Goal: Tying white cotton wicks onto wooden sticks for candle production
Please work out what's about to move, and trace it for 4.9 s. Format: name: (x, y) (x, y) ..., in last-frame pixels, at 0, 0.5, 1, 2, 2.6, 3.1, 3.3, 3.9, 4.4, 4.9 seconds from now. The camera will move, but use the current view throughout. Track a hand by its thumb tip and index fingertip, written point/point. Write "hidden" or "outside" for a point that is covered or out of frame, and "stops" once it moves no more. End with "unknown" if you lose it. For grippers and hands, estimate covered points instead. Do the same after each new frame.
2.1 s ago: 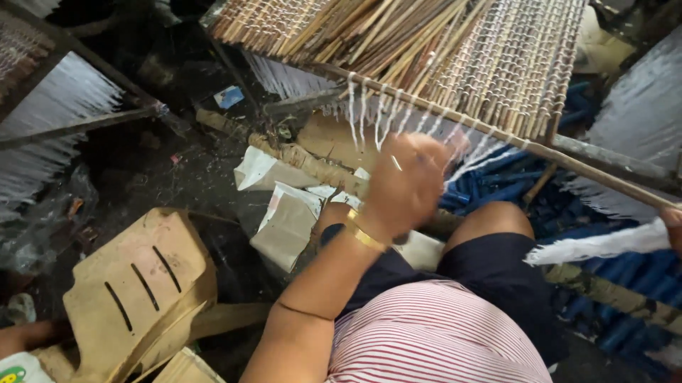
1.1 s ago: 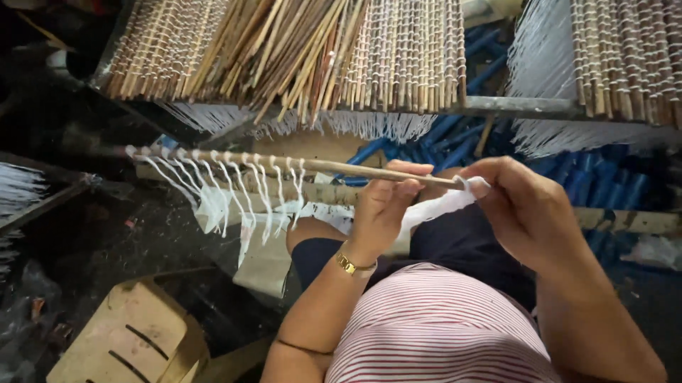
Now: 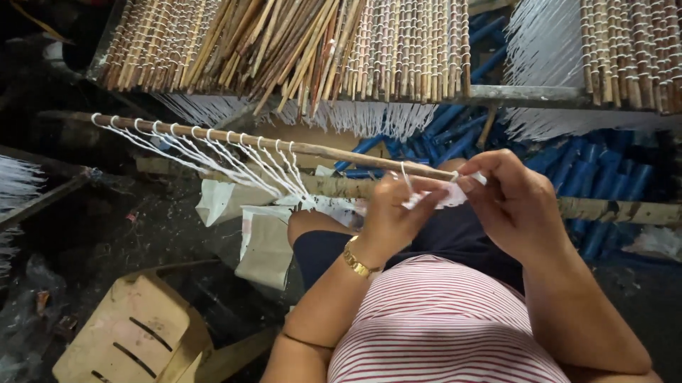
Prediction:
wooden stick strung with white wicks: (272, 144) (265, 142) (270, 128) (275, 129) (270, 126) (269, 123) (267, 118) (269, 126) (263, 115) (271, 103)
bundle of white cotton wicks: (450, 193) (460, 193) (464, 194) (448, 192) (445, 191) (457, 184) (448, 183) (450, 187) (443, 183) (449, 175)
left hand: (445, 194)/(445, 189) (443, 199)/(444, 188) (433, 192)/(442, 186) (392, 169)/(401, 168) (424, 172)/(434, 172) (372, 161)/(367, 172) (402, 171)/(407, 163) (423, 181)/(402, 175) (385, 158)/(382, 151) (321, 135)/(334, 151)
right hand: (467, 181)/(468, 177) (458, 187)/(479, 178) (481, 170)/(486, 178) (464, 172)/(486, 172) (472, 175)/(456, 152) (481, 166)/(466, 148) (483, 167)/(470, 144) (481, 168)/(466, 148) (487, 167)/(472, 143) (484, 151)/(480, 143)

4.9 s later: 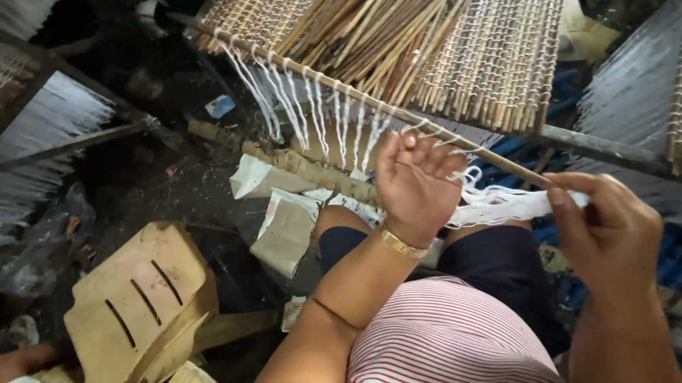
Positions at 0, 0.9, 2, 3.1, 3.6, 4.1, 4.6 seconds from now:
wooden stick strung with white wicks: (357, 95) hidden (354, 114) (331, 119) (269, 126) (309, 121) (330, 91)
bundle of white cotton wicks: (511, 203) hidden (512, 216) (494, 208) (493, 252) (502, 253) (502, 253)
left hand: (400, 134)/(410, 152) (433, 194)/(439, 201) (484, 192)/(480, 192) (480, 180)/(492, 173) (384, 161)/(401, 156) (478, 186)/(489, 181) (458, 178)/(468, 172)

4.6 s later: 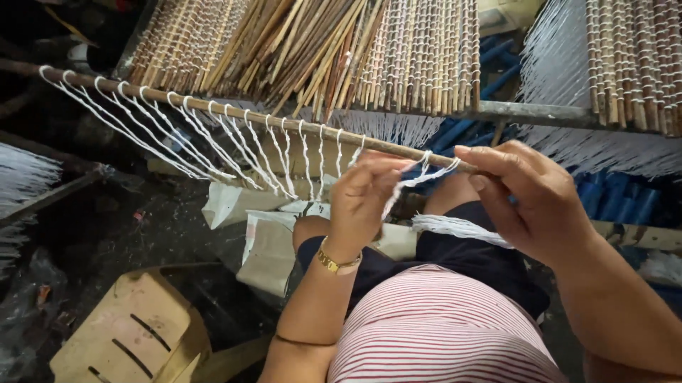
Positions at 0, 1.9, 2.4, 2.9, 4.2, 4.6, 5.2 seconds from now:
wooden stick strung with white wicks: (250, 116) outside hidden hidden hidden hidden hidden
bundle of white cotton wicks: (460, 229) (460, 229) (460, 229) (460, 229) (460, 229) (522, 179) (437, 177)
left hand: (399, 175)/(406, 167) (397, 180)/(398, 196) (385, 222)/(386, 224) (385, 220)/(387, 223) (387, 217)/(387, 224) (498, 250)/(492, 234) (446, 214)/(440, 202)
right hand: (477, 177)/(458, 157) (675, 92)/(633, 58) unknown

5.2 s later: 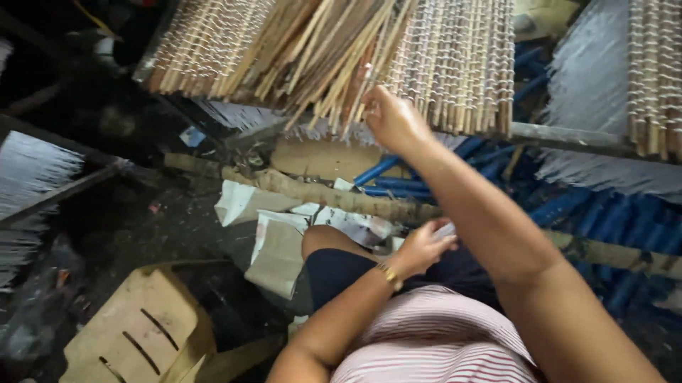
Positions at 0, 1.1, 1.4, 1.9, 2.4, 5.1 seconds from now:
bundle of white cotton wicks: (443, 231) (377, 215) (354, 209) (351, 204) (345, 204) (299, 166)
left hand: (455, 239)/(450, 225) (379, 213)/(381, 204) (356, 207)/(357, 196) (354, 204)/(355, 192) (347, 207)/(350, 195) (299, 196)/(289, 169)
right hand: (368, 118)/(363, 102) (345, 115)/(364, 86) (368, 96)/(373, 86) (366, 100)/(370, 97) (359, 92)/(366, 88) (571, 214)/(576, 204)

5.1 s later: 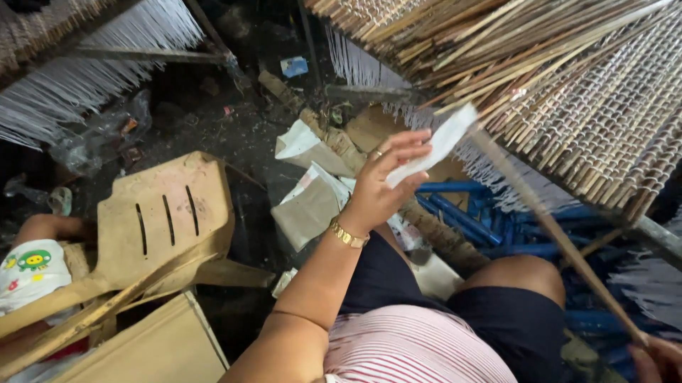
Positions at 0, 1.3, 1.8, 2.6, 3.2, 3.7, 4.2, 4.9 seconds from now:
bundle of white cotton wicks: (435, 146) (529, 281) (538, 258) (529, 269) (519, 262) (524, 262) (530, 264) (517, 259)
pale pointed wooden stick: (559, 236) (502, 213) (473, 176) (477, 198) (452, 182) (467, 178) (461, 188) (460, 191)
left hand: (420, 173)/(423, 144) (479, 214)/(492, 203) (524, 257)/(536, 242) (517, 272)/(527, 259) (507, 263)/(519, 254) (503, 254)/(511, 252) (484, 236)/(493, 223) (499, 238)/(501, 246)
right hand: (631, 340)/(641, 334) (575, 278)/(574, 269) (575, 256)/(569, 241) (565, 258)/(549, 243) (565, 266)/(542, 255) (555, 263)/(543, 243) (533, 256)/(536, 245) (527, 262)/(536, 247)

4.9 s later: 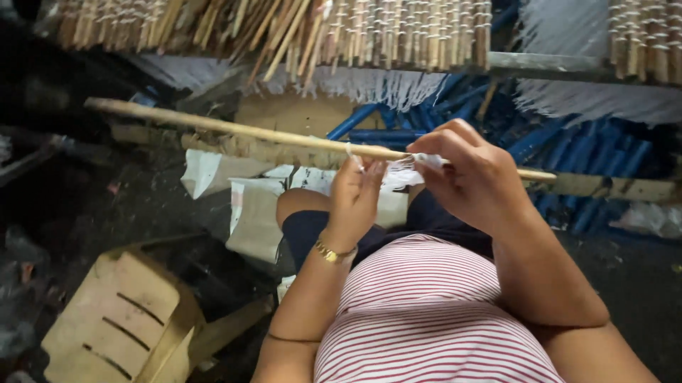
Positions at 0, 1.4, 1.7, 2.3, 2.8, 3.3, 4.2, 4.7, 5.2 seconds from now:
bundle of white cotton wicks: (408, 170) (402, 176) (408, 172) (406, 174) (413, 169) (408, 173) (492, 142) (485, 137) (474, 128)
pale pointed wooden stick: (323, 144) (318, 143) (315, 134) (336, 132) (364, 146) (322, 138) (439, 108) (420, 100) (393, 87)
left hand: (384, 161)/(390, 167) (356, 158)/(366, 154) (391, 174)/(386, 152) (357, 160)/(363, 153) (336, 158)/(348, 143) (328, 155)/(346, 171) (243, 142)/(258, 152) (249, 140)/(270, 156) (357, 154)/(375, 134)
right hand: (417, 167)/(415, 150) (416, 156)/(416, 145) (429, 143)/(420, 144) (419, 151)/(429, 141) (425, 146)/(438, 140) (416, 145)/(422, 142) (526, 110)/(525, 106) unknown

